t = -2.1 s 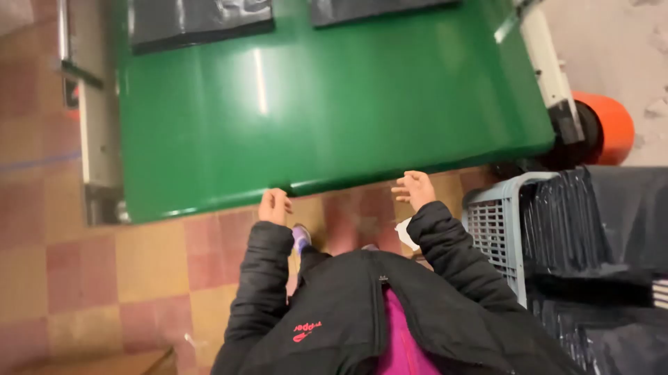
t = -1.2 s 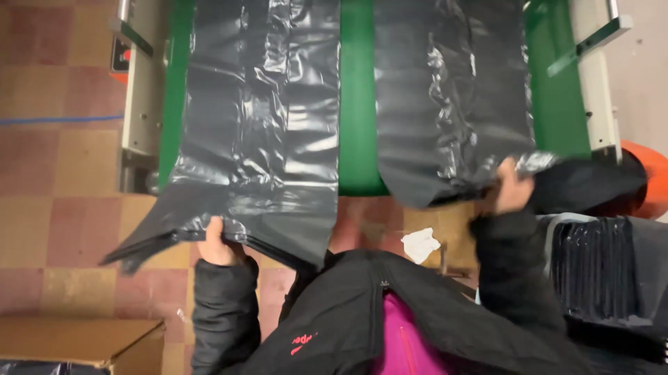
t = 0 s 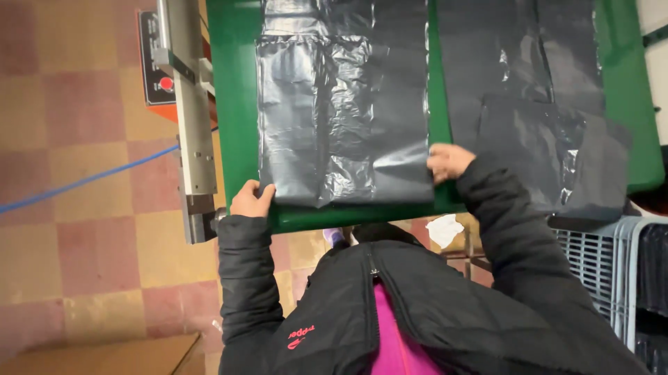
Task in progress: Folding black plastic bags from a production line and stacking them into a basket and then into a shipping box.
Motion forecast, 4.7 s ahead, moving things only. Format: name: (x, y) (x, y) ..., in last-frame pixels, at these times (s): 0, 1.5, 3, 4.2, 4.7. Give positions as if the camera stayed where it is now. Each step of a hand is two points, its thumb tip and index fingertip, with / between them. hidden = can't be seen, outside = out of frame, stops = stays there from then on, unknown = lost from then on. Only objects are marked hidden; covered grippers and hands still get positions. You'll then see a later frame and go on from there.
black plastic bag stack: (344, 109) (351, 86) (375, 142) (372, 121) (372, 121)
black plastic bag stack: (538, 99) (538, 99) (538, 99) (519, 101) (483, 75)
left hand: (273, 187)/(261, 189) (296, 34)/(322, 49) (323, 132)/(309, 132) (592, 101)/(597, 94) outside

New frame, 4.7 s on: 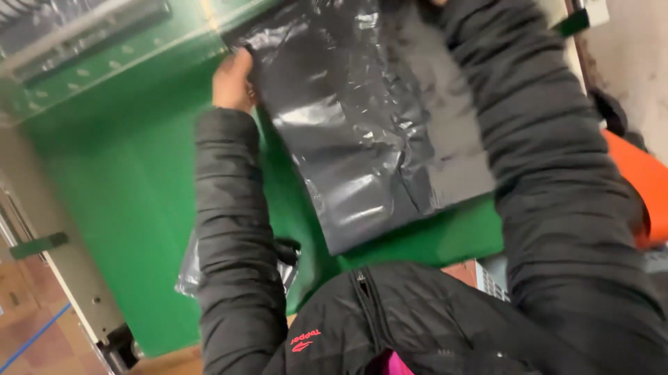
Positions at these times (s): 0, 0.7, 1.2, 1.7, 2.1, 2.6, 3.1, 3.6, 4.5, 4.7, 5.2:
black plastic bag stack: (194, 269) (194, 269) (194, 269) (194, 269) (194, 269) (194, 269) (194, 269) (194, 269) hidden hidden (274, 317)
black plastic bag stack: (376, 125) (368, 133) (377, 144) (363, 115) (368, 135) (394, 179) (411, 186) (457, 177) (265, 267) (282, 246) (296, 270)
left hand: (251, 56)/(255, 57) (311, 199)/(289, 179) (330, 244)/(306, 214) (408, 174)/(402, 130) (349, 136)/(361, 119) (287, 173)/(307, 164) (382, 263)/(377, 257) (408, 152)/(397, 157) (195, 282)/(178, 284) (218, 261)/(195, 257) (250, 299)/(242, 291)

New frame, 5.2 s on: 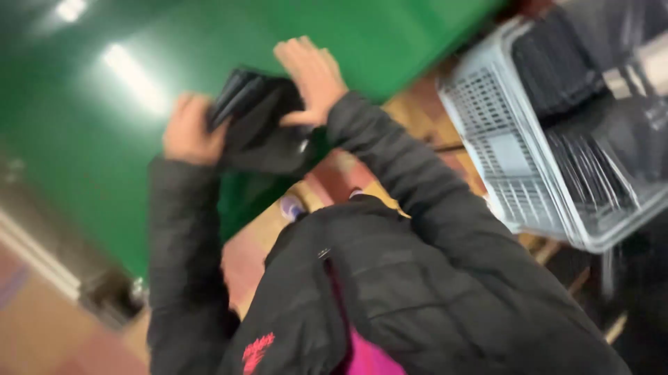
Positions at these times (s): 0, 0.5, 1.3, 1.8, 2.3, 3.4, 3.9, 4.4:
black plastic bag stack: (261, 135) (557, 99) hidden hidden hidden hidden hidden hidden
black plastic bag stack: (261, 117) (555, 90) outside hidden hidden hidden hidden hidden
black plastic bag stack: hidden hidden (86, 147) (152, 172) (74, 117) (104, 111) (74, 91) (70, 96)
black plastic bag stack: hidden hidden (285, 4) outside outside stops
left hand: (225, 122)/(210, 109) (368, 129)/(361, 111) (231, 205)/(230, 205) (233, 278)/(230, 260) outside (113, 244)/(95, 249) (120, 233)/(99, 239) (39, 108)/(48, 95)
right hand: (284, 121)/(283, 49) (574, 99)/(578, 99) (397, 83)/(381, 78) (411, 43)/(409, 35) (239, 37)/(239, 41) outside unknown

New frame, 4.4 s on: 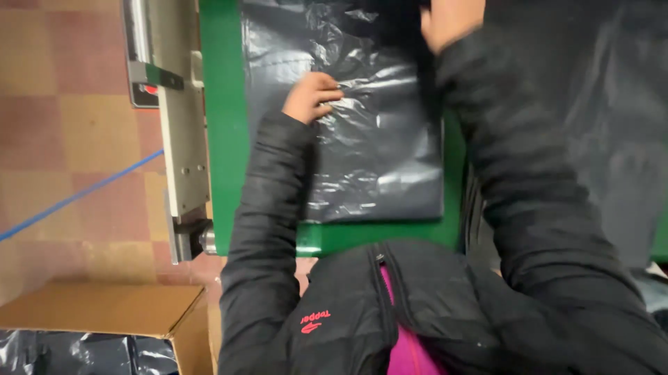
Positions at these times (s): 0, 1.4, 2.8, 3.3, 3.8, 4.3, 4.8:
black plastic bag stack: (350, 109) (385, 176) (368, 165) stops
black plastic bag stack: (584, 115) (584, 115) (536, 135) (509, 85) (519, 92) (547, 134) (547, 127)
left hand: (320, 89)/(331, 77) (322, 141)/(332, 158) (517, 48)/(515, 38) (478, 22)/(467, 13) (513, 27)/(522, 50) (527, 124)/(510, 103) (504, 203)/(506, 195)
right hand: (435, 26)/(431, 5) (406, 221)/(397, 211) unknown

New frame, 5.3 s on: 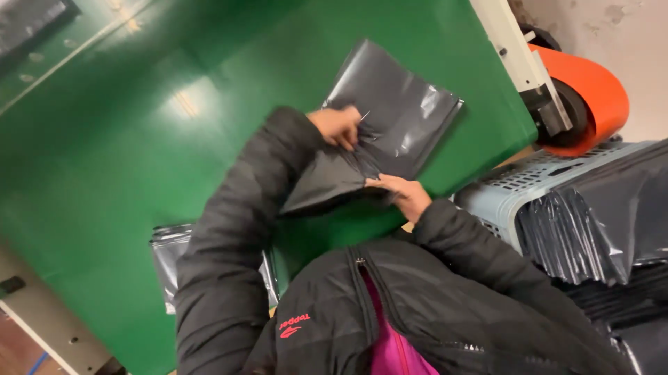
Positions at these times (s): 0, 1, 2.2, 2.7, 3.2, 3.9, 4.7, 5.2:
black plastic bag stack: (183, 260) (183, 260) (307, 338) outside hidden hidden hidden hidden
black plastic bag stack: (376, 130) (286, 207) (311, 312) outside outside hidden hidden hidden
black plastic bag stack: hidden hidden hidden hidden hidden hidden (155, 244) (171, 353)
black plastic bag stack: hidden hidden hidden hidden hidden hidden (353, 137) (381, 130)
left hand: (349, 127)/(356, 140) (212, 281)/(192, 279) (274, 340)/(263, 351) (470, 348)/(482, 350) (354, 296)/(349, 285) (250, 305)/(253, 302) (218, 317)/(230, 301) outside
right hand: (388, 196)/(374, 187) (339, 204)/(336, 180) (339, 316)/(346, 298) outside outside (378, 203)/(381, 195) (392, 206)/(383, 201) (459, 223)/(453, 203)

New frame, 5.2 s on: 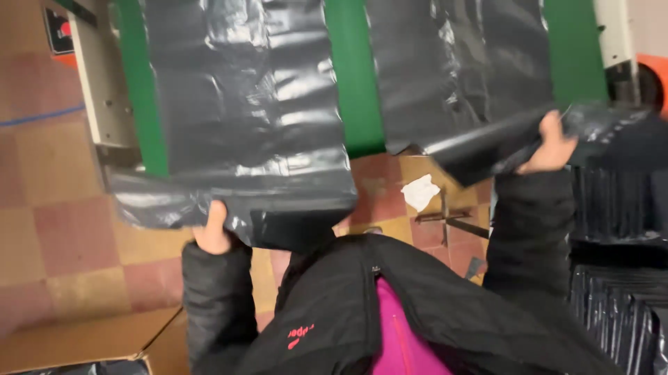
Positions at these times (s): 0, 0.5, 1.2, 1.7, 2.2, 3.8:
black plastic bag stack: (250, 115) (254, 28) (262, 46) (247, 16) (255, 26) (299, 93)
black plastic bag stack: (464, 78) (477, 60) stops
left hand: (218, 203)/(216, 180) (215, 1)/outside (185, 113)/(168, 108) (175, 78)/(155, 64) outside (254, 84)/(239, 74)
right hand: (551, 114)/(548, 101) (341, 72)/(352, 66) outside unknown

